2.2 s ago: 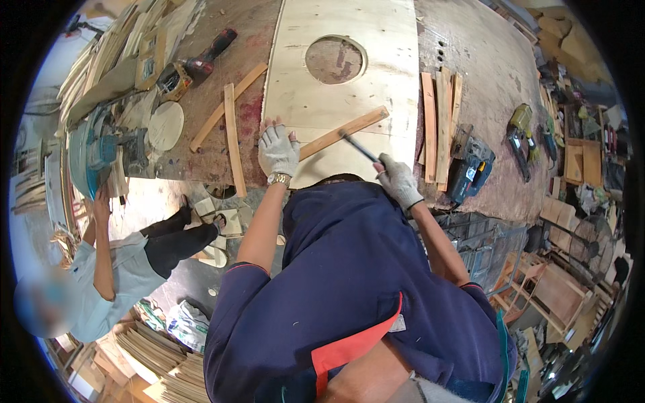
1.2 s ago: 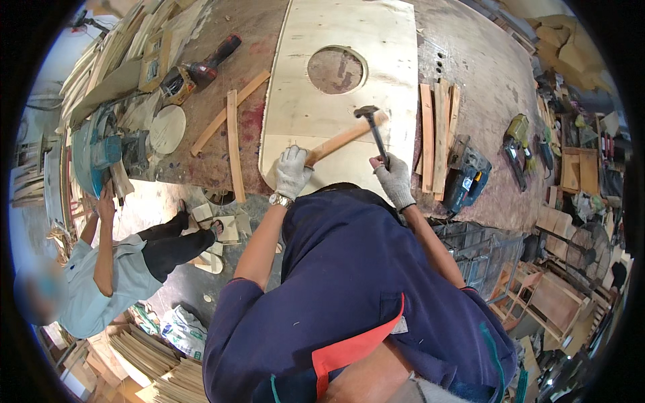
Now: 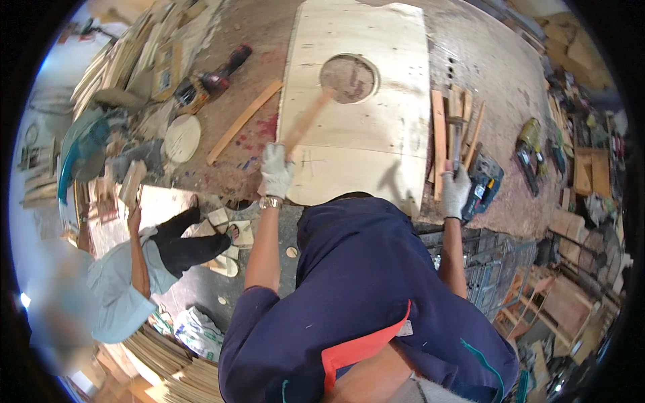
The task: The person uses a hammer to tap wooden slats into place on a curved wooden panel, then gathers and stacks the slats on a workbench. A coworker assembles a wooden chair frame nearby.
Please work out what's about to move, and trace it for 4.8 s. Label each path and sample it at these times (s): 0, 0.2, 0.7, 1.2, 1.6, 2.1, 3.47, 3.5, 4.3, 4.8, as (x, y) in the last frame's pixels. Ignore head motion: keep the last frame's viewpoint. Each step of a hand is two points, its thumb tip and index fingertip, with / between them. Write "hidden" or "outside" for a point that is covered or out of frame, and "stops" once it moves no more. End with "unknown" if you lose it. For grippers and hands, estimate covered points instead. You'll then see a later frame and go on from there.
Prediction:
claw hammer: (457, 146) (431, 141) (424, 144) (426, 154) (405, 160) (411, 155) (396, 150) (396, 150) (400, 148) (397, 139)
wooden slat: (297, 134) (346, 158) (348, 159) (349, 160) (349, 158) (348, 158) (358, 122) (364, 121) hidden hidden
wooden slat: (243, 120) (243, 120) (243, 120) (243, 120) (243, 120) (243, 120) (243, 120) (243, 120) (246, 122) (339, 152)
left hand: (290, 158)/(283, 145) (336, 170)/(334, 151) (355, 165)/(343, 137) (354, 166)/(342, 139) (354, 166)/(343, 138) (353, 166)/(343, 139) (354, 134)/(366, 128) (365, 135)/(378, 129) (245, 130)/(234, 124) (329, 159)/(320, 156)
right hand: (447, 163)/(450, 165) (433, 161)/(431, 166) (424, 162)/(418, 173) (420, 173)/(414, 179) (406, 176)/(409, 180) (407, 173)/(408, 176) (378, 178)/(387, 154) (370, 181)/(376, 153) (401, 177)/(411, 164) (397, 161)/(400, 163)

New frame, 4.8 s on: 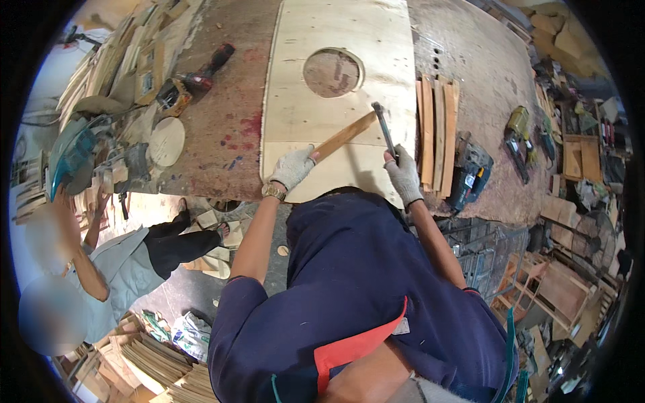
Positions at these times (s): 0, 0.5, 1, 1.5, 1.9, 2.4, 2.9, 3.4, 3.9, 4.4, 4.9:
claw hammer: (386, 132) (368, 147) (364, 153) (382, 150) (372, 142) (364, 124) (375, 144) (397, 139) (412, 137) (405, 139) (370, 139)
wooden slat: (328, 147) (330, 152) (327, 154) (329, 152) (325, 149) (325, 148) (325, 151) (318, 134) (313, 135) (322, 138) (317, 160)
left hand: (317, 155)/(308, 151) (324, 158)/(315, 156) (323, 156)/(314, 154) (325, 156)/(314, 156) (326, 154)/(311, 138) (332, 149)/(314, 125) (335, 151)/(318, 127) (319, 140)/(313, 136) (326, 148)/(335, 155) (316, 145)/(312, 139) (316, 164)/(307, 160)
right hand: (386, 154)/(390, 156) (380, 168)/(384, 164) (378, 172)/(384, 167) (385, 172)/(391, 170) (379, 163)/(387, 167) (377, 149)/(387, 143) (377, 165)/(382, 159) (399, 154)/(397, 167) (407, 155)/(403, 166) (401, 152)/(396, 164) (376, 160)/(382, 160)

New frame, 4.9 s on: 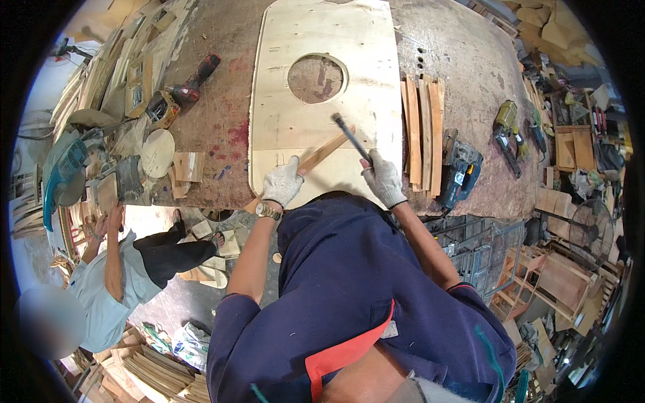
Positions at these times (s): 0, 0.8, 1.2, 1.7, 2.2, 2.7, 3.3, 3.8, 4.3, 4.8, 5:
claw hammer: (355, 142) (375, 132) (382, 129) (404, 142) (380, 151) (370, 126) (367, 147) (365, 155) (372, 144) (411, 146) (376, 138)
left hand: (303, 171)/(294, 167) (301, 170)/(295, 167) (298, 172)/(296, 170) (297, 173)/(294, 170) (301, 173)/(298, 171) (325, 160)/(308, 135) (327, 163)/(310, 136) (327, 163)/(311, 137) (323, 163)/(320, 147) (321, 152)/(316, 147) (322, 150)/(319, 147)
right hand: (362, 163)/(369, 162) (380, 156)/(388, 155) (388, 154)/(393, 156) (391, 158)/(390, 152) (382, 169)/(385, 172) (379, 149)/(383, 151) (371, 167)/(378, 163) (373, 170)/(379, 176) (377, 163)/(382, 171) (397, 159)/(396, 156) (383, 157)/(387, 160)

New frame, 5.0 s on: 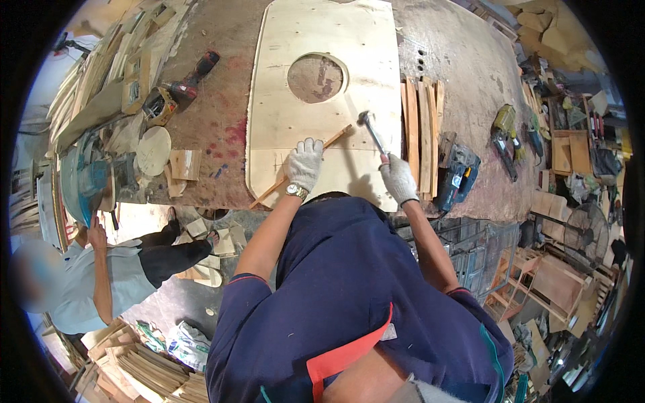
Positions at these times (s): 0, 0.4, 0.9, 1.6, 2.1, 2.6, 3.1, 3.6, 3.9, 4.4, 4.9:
claw hammer: (375, 139) (372, 143) (332, 140) stops
wooden slat: (301, 165) (302, 162) (287, 130) hidden hidden hidden hidden hidden hidden hidden hidden
bundle of wooden slats: (422, 136) (422, 136) (422, 136) (422, 136) (424, 136) (423, 137) (419, 151) (383, 135) (365, 132) (344, 156) (338, 156)
blue jigsaw: (457, 174) (457, 174) (457, 174) (463, 173) (471, 157) stops
left hand: (320, 150)/(317, 147) (321, 151)/(317, 146) (291, 138)/(283, 137) (393, 156)/(387, 150) (408, 142)/(396, 143) (413, 141)/(397, 145) (403, 159)/(399, 157) (382, 176)/(372, 151) (358, 152)/(354, 139) (334, 156)/(356, 153) (327, 148)/(352, 152)
right hand: (382, 159)/(385, 162) (374, 163)/(378, 169) (343, 165)/(359, 144) (441, 168)/(457, 166) (454, 160)/(474, 155) (417, 155)/(421, 165) (406, 171)/(401, 170) (372, 175)/(384, 154) (373, 164)/(374, 151) (385, 170)/(383, 165) (355, 179)/(366, 164)

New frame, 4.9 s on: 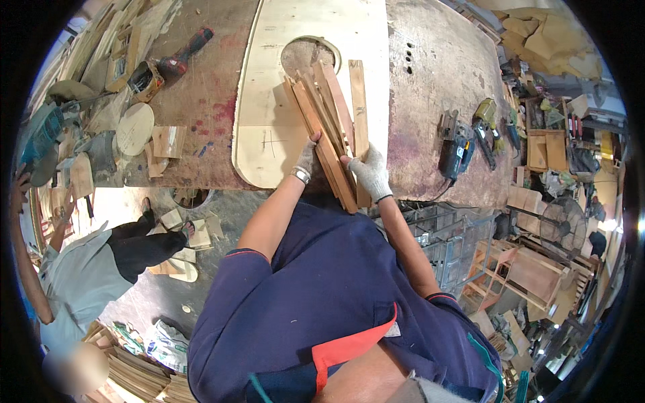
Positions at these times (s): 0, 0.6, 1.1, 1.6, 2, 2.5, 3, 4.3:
bundle of wooden slats: (328, 136) (326, 140) (328, 138) (324, 135) (321, 139) (326, 142) (326, 146) (394, 131)
left hand: (315, 129)/(338, 135) (318, 134)/(327, 130) (320, 134)/(325, 132) (319, 136)/(325, 127) (314, 138)/(338, 123) (314, 137)/(327, 128) (316, 137)/(338, 122) (310, 129)/(338, 126)
right hand: (344, 159)/(355, 145) (365, 155)/(374, 147) (354, 147)/(360, 144) (360, 151)/(369, 143) (356, 147)/(360, 150) (339, 160)/(343, 153) (394, 145)/(416, 138) (362, 158)/(375, 141)

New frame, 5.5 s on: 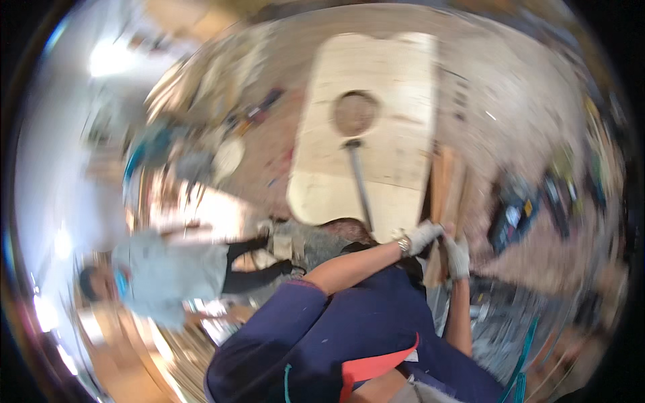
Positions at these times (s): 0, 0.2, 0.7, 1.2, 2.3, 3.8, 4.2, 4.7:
bundle of wooden slats: (441, 212) (446, 215) (365, 198) (266, 281) (275, 338) outside outside outside
left hand: (447, 224)/(443, 231) (453, 225)/(440, 219) (368, 261)/(343, 229) (304, 298)/(268, 296) (309, 364)/(309, 378) (376, 391)/(392, 390) (374, 376)/(385, 368) outside
right hand: (441, 228)/(444, 231) (453, 227)/(448, 224) (392, 223)/(386, 203) (288, 286)/(288, 281) (279, 339)/(280, 338) outside outside outside

